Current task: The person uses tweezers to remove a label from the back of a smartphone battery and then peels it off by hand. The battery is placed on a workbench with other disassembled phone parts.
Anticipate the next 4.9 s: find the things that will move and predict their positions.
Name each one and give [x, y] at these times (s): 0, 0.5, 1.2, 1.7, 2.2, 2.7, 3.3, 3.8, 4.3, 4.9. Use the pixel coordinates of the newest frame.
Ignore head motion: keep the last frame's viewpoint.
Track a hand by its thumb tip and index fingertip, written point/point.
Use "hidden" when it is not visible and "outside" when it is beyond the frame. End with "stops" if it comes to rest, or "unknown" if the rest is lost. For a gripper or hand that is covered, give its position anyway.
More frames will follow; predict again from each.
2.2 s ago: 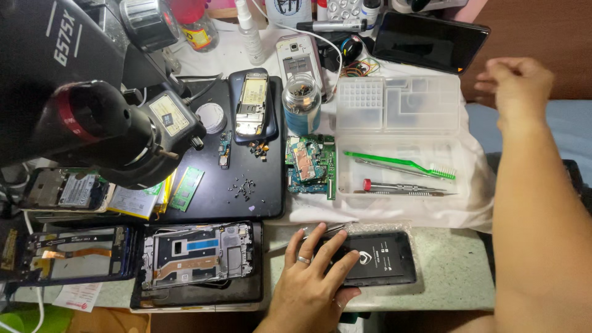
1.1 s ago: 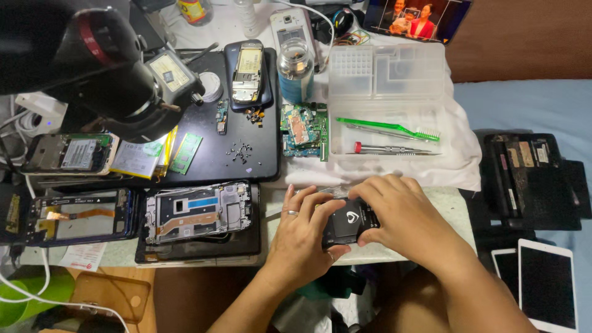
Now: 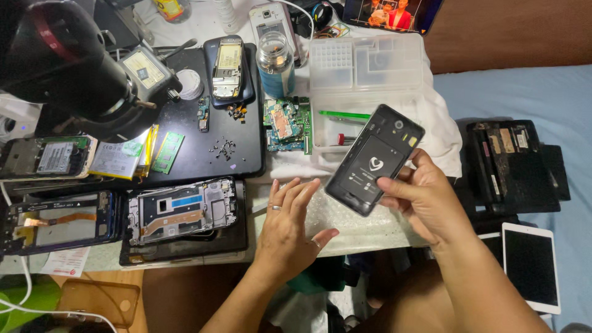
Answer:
black smartphone without back cover: [375, 160] [352, 202] [345, 211] [343, 209] [348, 204] [353, 203] [353, 204] [344, 205] [337, 209] [335, 211]
black phone battery with heart logo: [372, 170] [346, 209] [338, 212] [337, 209] [341, 206] [339, 208] [339, 210] [336, 207] [334, 210] [334, 212]
slim metal pry tool: [350, 119] [350, 119] [350, 119] [350, 119] [350, 119] [350, 119] [400, 123] [277, 203] [281, 238] [275, 238]
left hand: [335, 235]/[313, 180] [331, 242]/[323, 203] [304, 250]/[320, 219] [286, 215]/[299, 191] [323, 178]/[332, 162] [360, 127]/[363, 128] [372, 120]/[369, 119] [284, 217]/[264, 194] [291, 235]/[290, 225] [282, 235]/[283, 230]
right hand: [383, 180]/[391, 149] [359, 226]/[362, 175] [384, 209]/[384, 193] [353, 240]/[354, 196] [356, 229]/[353, 195] [359, 231]/[352, 194] [359, 232]/[353, 188] [358, 233]/[348, 185] [358, 238]/[344, 184] [358, 240]/[342, 184]

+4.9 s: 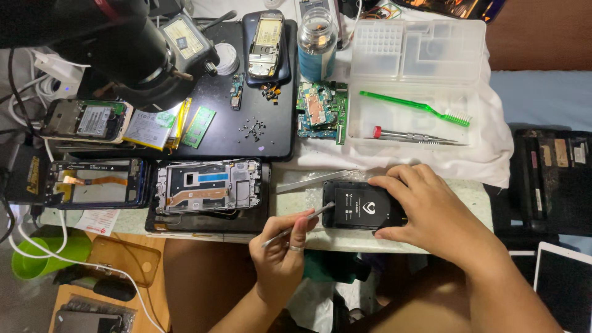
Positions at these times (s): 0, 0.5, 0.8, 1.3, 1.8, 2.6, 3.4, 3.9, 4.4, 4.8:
black smartphone without back cover: [364, 205] [365, 207] [376, 210] stops
black phone battery with heart logo: [360, 206] [370, 205] [413, 165] [508, 127] [410, 179] [132, 113] [151, 124] stops
slim metal pry tool: [298, 225] [308, 228] [304, 218] [363, 149] [428, 112] stops
left hand: [304, 223]/[306, 218] [314, 229]/[313, 221] [313, 218]/[311, 210] [366, 157]/[357, 147] [396, 185]/[399, 152] [119, 120]/[120, 112] [234, 220]/[240, 210] [160, 216]/[134, 202] [155, 224]/[98, 236] [182, 194]/[138, 194]
right hand: [382, 238]/[371, 179] [370, 234]/[373, 185] [410, 188]/[400, 154] [511, 125]/[477, 134] [401, 189]/[405, 181] [388, 181]/[385, 168] [484, 113]/[472, 120] [494, 110]/[480, 121] [475, 115]/[464, 123] [472, 115]/[461, 124]

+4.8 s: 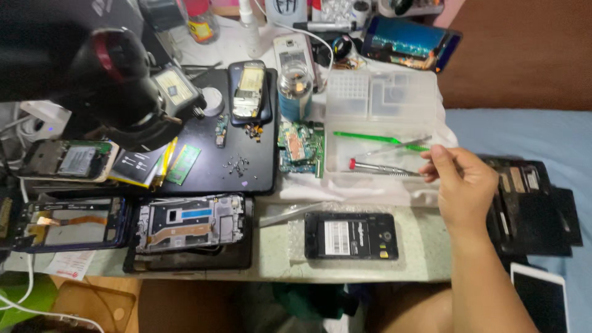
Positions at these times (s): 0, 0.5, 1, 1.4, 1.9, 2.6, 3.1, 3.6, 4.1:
black smartphone without back cover: [351, 236] [351, 236] [351, 236] [351, 236] [364, 232] [350, 231] stops
red-capped precision screwdriver: [388, 169] [388, 169] [388, 169] [388, 169] [392, 168] [336, 210] [307, 234] [292, 228] [301, 220]
left hand: [171, 229]/[127, 231] [218, 234]/[192, 232] [270, 270]/[249, 274] [328, 267]/[327, 245] [340, 260]/[332, 243] [313, 245]/[296, 219] [300, 249]/[291, 243] [288, 241]/[275, 239] [297, 227]/[287, 221]
right hand: [435, 146]/[427, 153] [434, 149]/[425, 155] [445, 155]/[435, 159] [460, 156]/[463, 152] [399, 172]/[399, 165] [351, 212]/[355, 202] [354, 263]/[345, 205] [363, 258]/[345, 205] [362, 260]/[342, 206]

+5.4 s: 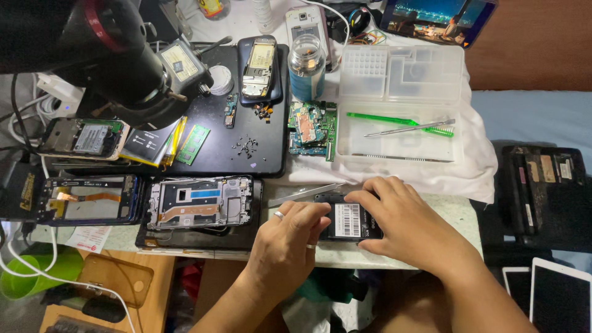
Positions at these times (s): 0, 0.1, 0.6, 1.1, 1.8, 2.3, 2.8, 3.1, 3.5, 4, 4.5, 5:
black smartphone without back cover: [352, 218] [353, 218] [353, 220] [356, 220] [355, 218] [358, 218] [340, 225] stops
left hand: [324, 220]/[321, 202] [326, 221]/[325, 203] [322, 218]/[327, 210] [332, 210]/[332, 202] [334, 206]/[336, 191] [328, 216]/[336, 194] [322, 214]/[327, 197] [324, 212]/[333, 191] [328, 206]/[322, 200] [314, 206]/[312, 203] [301, 223]/[294, 225] [302, 230]/[297, 234]
right hand: [366, 247]/[347, 195] [366, 245]/[346, 193] [363, 246]/[346, 192] [362, 247]/[347, 191] [364, 247]/[349, 191] [355, 202]/[365, 192] [429, 145]/[433, 144] [384, 173]/[383, 154] [339, 219]/[331, 209] [328, 217]/[331, 210] [314, 192]/[318, 185] [252, 143]/[252, 139]

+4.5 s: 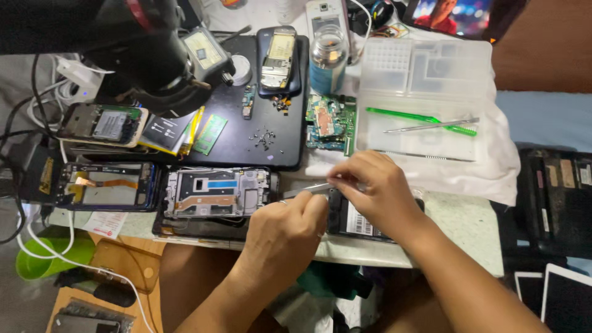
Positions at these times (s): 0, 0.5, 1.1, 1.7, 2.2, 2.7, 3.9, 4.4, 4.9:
left hand: [320, 213]/[314, 215] [321, 220]/[317, 224] [319, 224]/[309, 227] [319, 238]/[315, 241] [320, 238]/[319, 242] [322, 236]/[319, 239] [327, 240]/[331, 234] [328, 240]/[342, 222] [331, 238]/[339, 221]
right hand: [333, 184]/[338, 177] [272, 132]/[273, 127] [365, 238]/[352, 193] stops

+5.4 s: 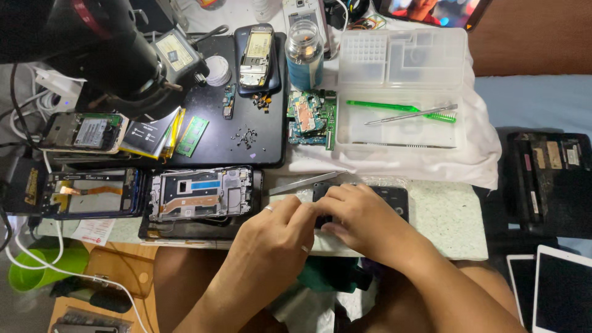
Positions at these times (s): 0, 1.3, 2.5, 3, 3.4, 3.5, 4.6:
black smartphone without back cover: [368, 202] [368, 202] [352, 207] stops
red-capped precision screwdriver: hidden hidden [302, 222] [306, 222] [322, 227] [325, 228] [331, 226]
left hand: [307, 229]/[317, 211] [301, 242]/[298, 242] [291, 238]/[297, 231] [295, 242]/[293, 235] [313, 249]/[315, 242] [316, 249]/[316, 244] [325, 251]/[323, 246]
right hand: [326, 233]/[316, 214] [245, 143]/[248, 140] [383, 234]/[361, 182] stops

